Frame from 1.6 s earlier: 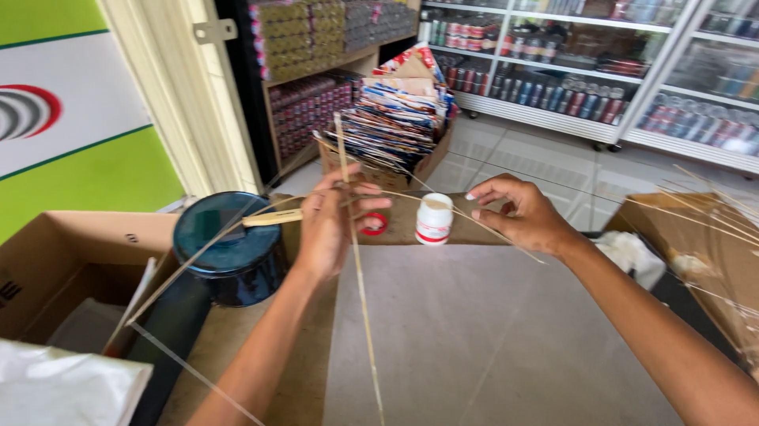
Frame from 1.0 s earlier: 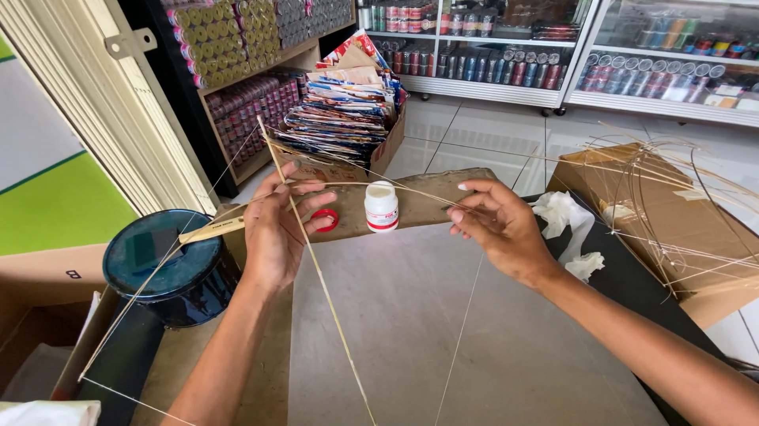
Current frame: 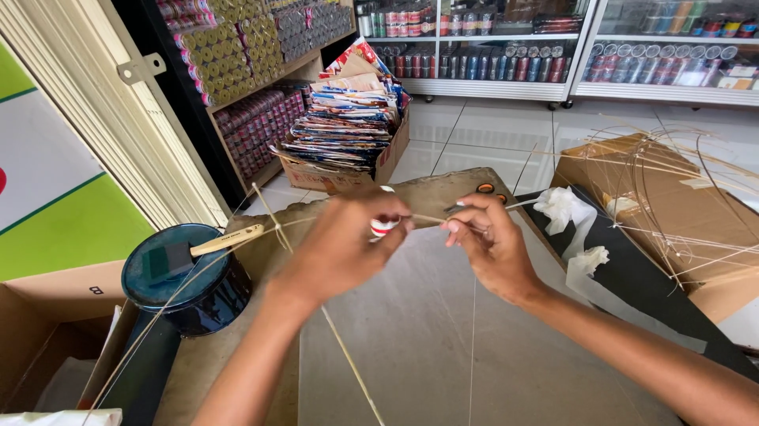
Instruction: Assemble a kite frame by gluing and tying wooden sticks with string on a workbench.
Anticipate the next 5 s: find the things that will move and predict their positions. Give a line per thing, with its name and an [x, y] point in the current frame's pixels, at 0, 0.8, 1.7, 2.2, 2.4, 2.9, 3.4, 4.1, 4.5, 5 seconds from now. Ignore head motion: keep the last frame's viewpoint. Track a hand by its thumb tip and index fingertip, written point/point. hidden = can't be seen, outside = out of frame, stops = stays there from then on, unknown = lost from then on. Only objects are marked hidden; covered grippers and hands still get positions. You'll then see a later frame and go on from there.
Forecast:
bamboo kite frame with string: [320, 305] [318, 313] [301, 314] [303, 313] [304, 312] [296, 312] [300, 313] [298, 313] stops
left hand: [408, 232]/[413, 228] [381, 234]/[415, 227] [376, 225]/[408, 235] [375, 231]/[414, 235] [375, 232]/[416, 234] [369, 232]/[407, 233] [373, 232]/[410, 235] [370, 231]/[409, 234] [372, 232]/[411, 235] [363, 230]/[398, 235]
right hand: [454, 227]/[456, 201] [453, 234]/[455, 209] [467, 253]/[464, 238] [475, 247]/[464, 237] [478, 253]/[465, 240] [490, 262]/[471, 245] [479, 265]/[458, 242] [479, 266]/[439, 232] [474, 267]/[430, 232] [505, 264]/[466, 253]

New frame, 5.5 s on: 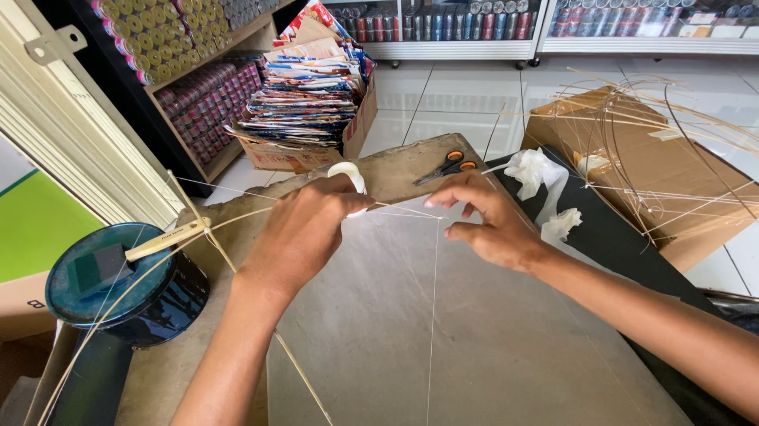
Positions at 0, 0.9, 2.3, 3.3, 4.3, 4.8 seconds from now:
bamboo kite frame with string: [261, 308] [262, 311] [272, 319] [295, 314] [354, 277] [381, 278]
left hand: [333, 214]/[370, 218] [329, 217]/[367, 218] [335, 217]/[376, 220] [367, 205]/[387, 192] [213, 218]/[208, 213] [231, 217]/[241, 201]
right hand: [451, 231]/[428, 201] [451, 239]/[446, 219] [440, 211]/[424, 184] [406, 216]/[392, 155] [470, 213]/[466, 156] [495, 235]/[479, 179]

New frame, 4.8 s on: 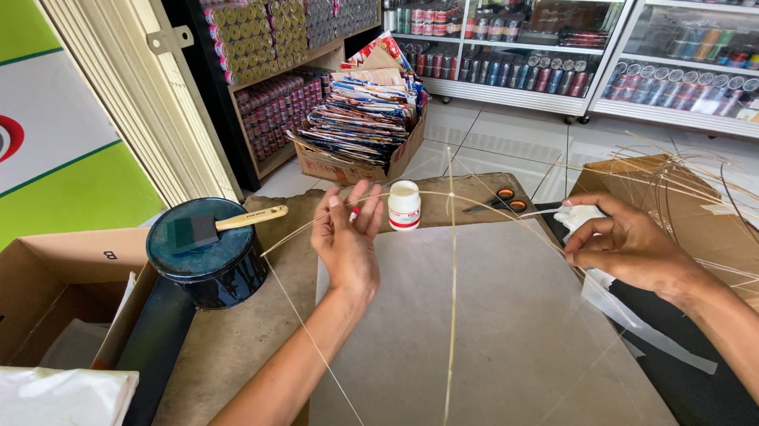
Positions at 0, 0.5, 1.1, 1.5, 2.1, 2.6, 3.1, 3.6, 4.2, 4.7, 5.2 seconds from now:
bamboo kite frame with string: [454, 284] [482, 314] [496, 329] [497, 336] [497, 342] [501, 344] [503, 345] [510, 343] [509, 360] [511, 359] [516, 353]
left hand: [332, 202]/[340, 190] [382, 202]/[384, 199] [368, 209]/[374, 207] [377, 220]/[375, 224] [380, 224]/[382, 227] [380, 224]/[384, 228] [384, 225]/[386, 229] [387, 223]/[390, 225] stops
right hand: [569, 263]/[559, 209] [442, 220]/[426, 161] [450, 226]/[430, 175] [450, 237]/[425, 193] [403, 206]/[401, 193] [403, 205]/[402, 195] [404, 203]/[402, 188] [390, 224]/[367, 209] [380, 236]/[358, 218] [389, 228]/[362, 212] [408, 232]/[376, 205]

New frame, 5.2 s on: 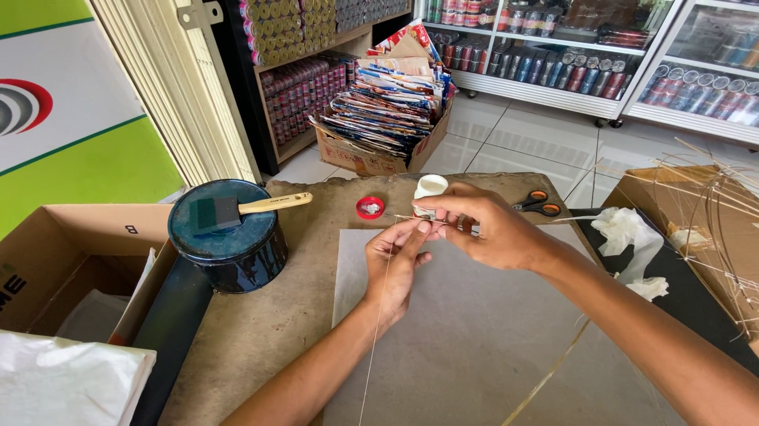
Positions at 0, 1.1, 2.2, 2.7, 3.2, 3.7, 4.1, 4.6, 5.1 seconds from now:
bamboo kite frame with string: [555, 367] [535, 379] [540, 384] [543, 384] [543, 382] [545, 381] [534, 388] [528, 387] [524, 386]
left hand: [428, 225]/[428, 217] [405, 208]/[407, 203] [409, 215]/[403, 202] [409, 215]/[406, 207] [411, 213]/[412, 210] [406, 211]/[406, 207] stops
right hand: [445, 231]/[414, 200] [454, 230]/[426, 198] [451, 225]/[414, 214] [451, 217]/[427, 214] [446, 217]/[427, 217] [458, 221]/[441, 223] [435, 238]/[420, 212] [442, 240]/[434, 221] [431, 240]/[428, 208]

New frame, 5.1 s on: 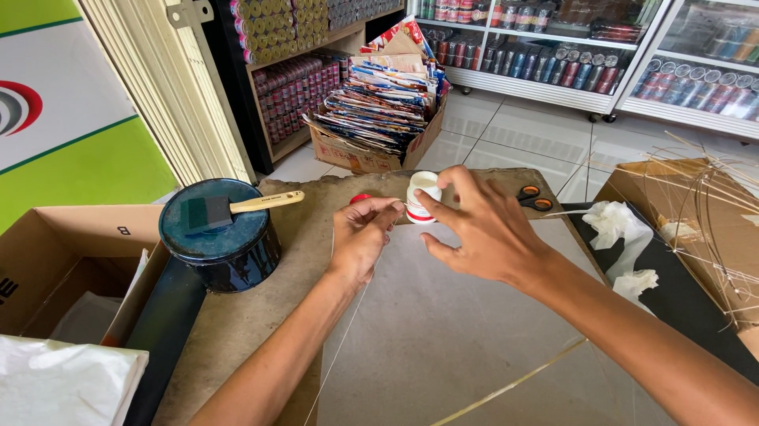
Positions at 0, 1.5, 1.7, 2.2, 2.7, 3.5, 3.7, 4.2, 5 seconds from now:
bamboo kite frame with string: [522, 379] [517, 382] [508, 383] [491, 368] [507, 377] [501, 356] [534, 356] [528, 348] [499, 275]
left hand: [403, 208]/[401, 200] [402, 209]/[399, 199] [397, 209]/[395, 200] [386, 207]/[386, 196] [400, 209]/[401, 201] [627, 346]/[596, 322] [599, 358]/[609, 325] [582, 347]/[584, 339] [595, 250]/[594, 226]
right hand: [427, 234]/[424, 203] [441, 251]/[428, 222] [475, 231]/[466, 200] [527, 266]/[507, 213] [521, 266]/[504, 213] [533, 264]/[522, 208] [535, 262]/[526, 204] [540, 259]/[525, 202] [603, 221]/[599, 139]

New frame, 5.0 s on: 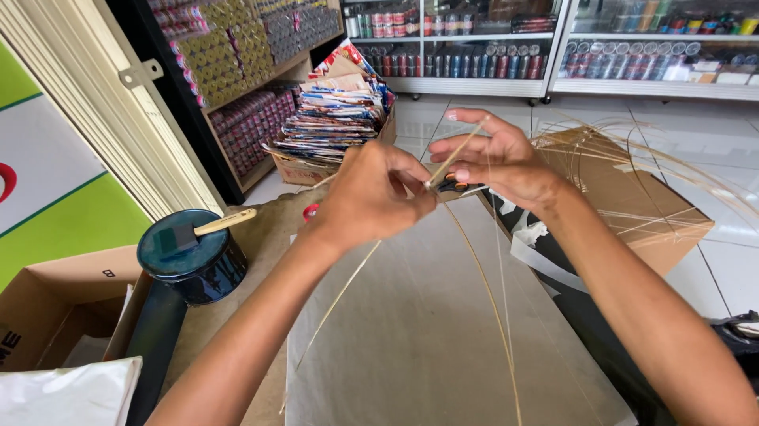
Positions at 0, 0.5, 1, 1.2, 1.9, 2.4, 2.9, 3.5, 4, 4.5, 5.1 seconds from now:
bamboo kite frame with string: [382, 237] [371, 212] [366, 240] [375, 252] [432, 266] [434, 289] [431, 298] [426, 276] [431, 290] [433, 294] [427, 289]
left hand: [429, 201]/[432, 184] [404, 148]/[408, 131] [376, 144]/[382, 141] [369, 172]/[384, 152] [299, 213]/[307, 194] [356, 232]/[367, 221] [357, 252]/[363, 237] [345, 250]/[352, 239] [343, 259]/[354, 248] [346, 261]/[358, 247] [350, 263]/[359, 246]
right hand: [458, 181]/[445, 118] [413, 170]/[408, 100] [414, 163]/[411, 110] [416, 171]/[412, 121] [439, 188]/[429, 144] [411, 202]/[397, 157] [396, 213]/[378, 177] [439, 242]/[416, 197] [500, 321]/[472, 280] [494, 322]/[469, 283] [495, 326]/[467, 293]

